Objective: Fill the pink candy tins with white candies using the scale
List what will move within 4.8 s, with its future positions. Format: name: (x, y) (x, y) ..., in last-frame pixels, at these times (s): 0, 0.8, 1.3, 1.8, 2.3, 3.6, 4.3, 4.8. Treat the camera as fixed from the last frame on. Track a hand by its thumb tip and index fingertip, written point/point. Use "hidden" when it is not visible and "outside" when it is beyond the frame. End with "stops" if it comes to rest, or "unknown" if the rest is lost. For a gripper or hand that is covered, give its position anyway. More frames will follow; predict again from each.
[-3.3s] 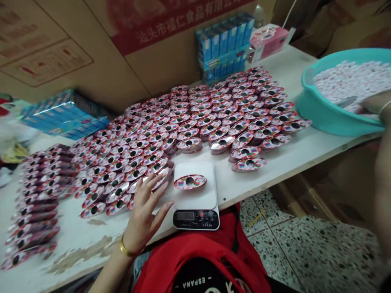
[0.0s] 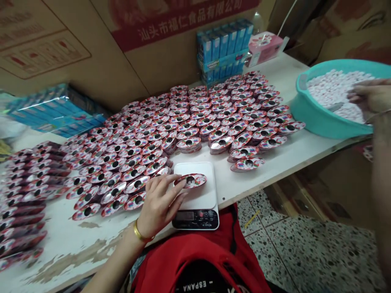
pink oval candy tin: (191, 181) (191, 181) (191, 181) (192, 182) (186, 164) (189, 155) stops
pink oval candy tin: hidden hidden hidden hidden hidden hidden (182, 185) (190, 183)
left hand: (181, 193)/(187, 182) (164, 218)/(168, 209) (159, 215)/(162, 206) (183, 206)/(181, 185) (186, 170)/(184, 158) (41, 204)/(39, 200) (180, 193)/(180, 178) (153, 207)/(154, 192)
right hand: (345, 79)/(335, 81) (183, 182)/(182, 183) (194, 175)/(191, 175) (192, 167)/(189, 167) (213, 172)/(212, 169) (220, 183)/(219, 183) (217, 189)/(219, 186) (215, 197)/(218, 191)

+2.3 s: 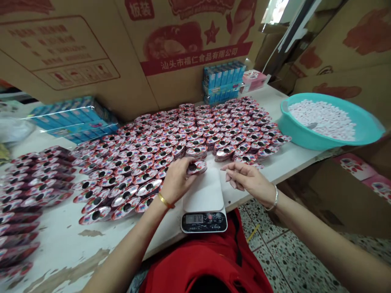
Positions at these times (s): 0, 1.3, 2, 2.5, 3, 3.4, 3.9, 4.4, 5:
left hand: (198, 172)/(196, 161) (44, 208)/(42, 203) (195, 190)/(196, 177) (173, 202)/(173, 188) (161, 226)/(162, 218) (167, 223)/(169, 215) (205, 207)/(204, 185) (178, 195)/(180, 179) (200, 193)/(199, 172)
right hand: (225, 170)/(222, 169) (227, 185)/(224, 187) (225, 189)/(225, 189) (227, 192)/(227, 190) (207, 184)/(211, 185) (193, 182)/(199, 185) (220, 171)/(220, 173) (236, 186)/(235, 192) (235, 188)/(237, 197)

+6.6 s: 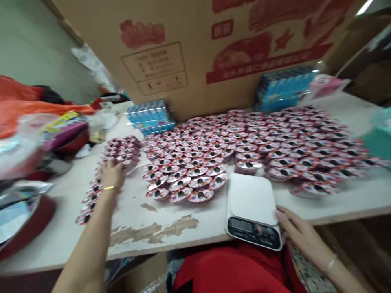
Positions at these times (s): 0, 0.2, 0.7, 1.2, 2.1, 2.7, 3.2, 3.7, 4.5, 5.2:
pink oval candy tin: (122, 166) (139, 164) (258, 197) (246, 212) stops
left hand: (129, 168)/(128, 168) (140, 168)/(138, 166) (258, 204)/(262, 198) (219, 204)/(219, 195) (224, 213)/(224, 206) (216, 211)/(220, 198) unknown
right hand: (277, 213)/(272, 206) (281, 235)/(279, 218) (288, 252)/(274, 224) (288, 270)/(271, 237) (289, 266)/(274, 235) outside unknown

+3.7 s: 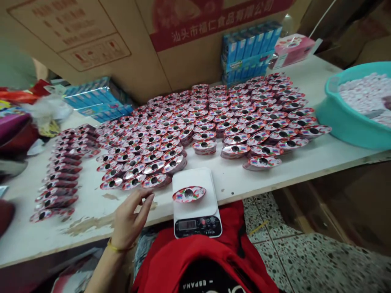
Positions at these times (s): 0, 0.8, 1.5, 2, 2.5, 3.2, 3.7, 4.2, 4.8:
pink oval candy tin: (189, 195) (189, 195) (189, 195) (189, 195) (206, 153) (206, 161) stops
pink oval candy tin: hidden hidden hidden hidden hidden (7, 243) (38, 226) (65, 233) (192, 197)
left hand: (152, 197)/(154, 191) (150, 222)/(153, 214) (153, 217)/(156, 211) (171, 217)/(166, 196) (204, 161)/(205, 152) (107, 191)/(102, 181) (54, 225)/(44, 225) (105, 229)/(101, 222) (168, 202)/(167, 191)
right hand: (323, 92)/(307, 102) (189, 196)/(183, 191) (185, 199)/(184, 200) (193, 191)/(190, 188) (222, 214)/(222, 222) unknown

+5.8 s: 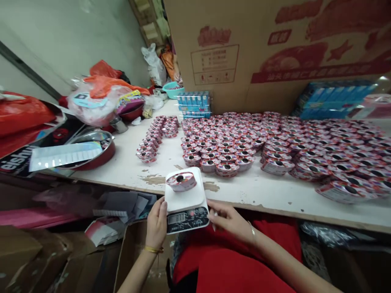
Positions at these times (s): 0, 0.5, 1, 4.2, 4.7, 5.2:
pink oval candy tin: (181, 181) (163, 162) (168, 163) stops
white digital scale: (186, 199) (169, 174) (172, 171) stops
left hand: (165, 203)/(169, 197) (156, 178)/(157, 180) (145, 176)/(146, 175) unknown
right hand: (207, 214)/(199, 202) (186, 177)/(182, 175) (196, 186)/(198, 191) outside unknown

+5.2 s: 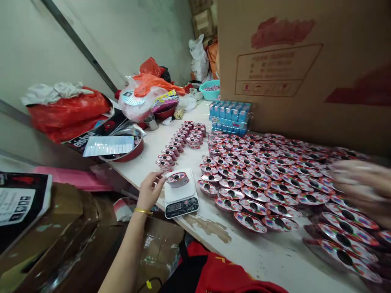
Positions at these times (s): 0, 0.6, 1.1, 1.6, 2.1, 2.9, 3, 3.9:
pink oval candy tin: (177, 179) (177, 179) (177, 179) (177, 179) (177, 179) (177, 179) (177, 179) (294, 241)
handful of white candies: (340, 173) (216, 171) (175, 171) (179, 174) (183, 175) (192, 176) (193, 184) hidden
left hand: (167, 177)/(167, 172) (160, 189)/(162, 184) (157, 185)/(159, 181) (157, 183)/(159, 180) (159, 182)/(161, 179) (158, 180)/(160, 179) (158, 180)/(160, 178) (281, 235)/(289, 232)
right hand: (311, 162)/(312, 185) (169, 176)/(169, 179) (169, 168)/(174, 170) (171, 172)/(174, 172) (170, 177)/(166, 178) (189, 171)/(189, 169) (190, 178)/(191, 179) (178, 243)/(184, 239)

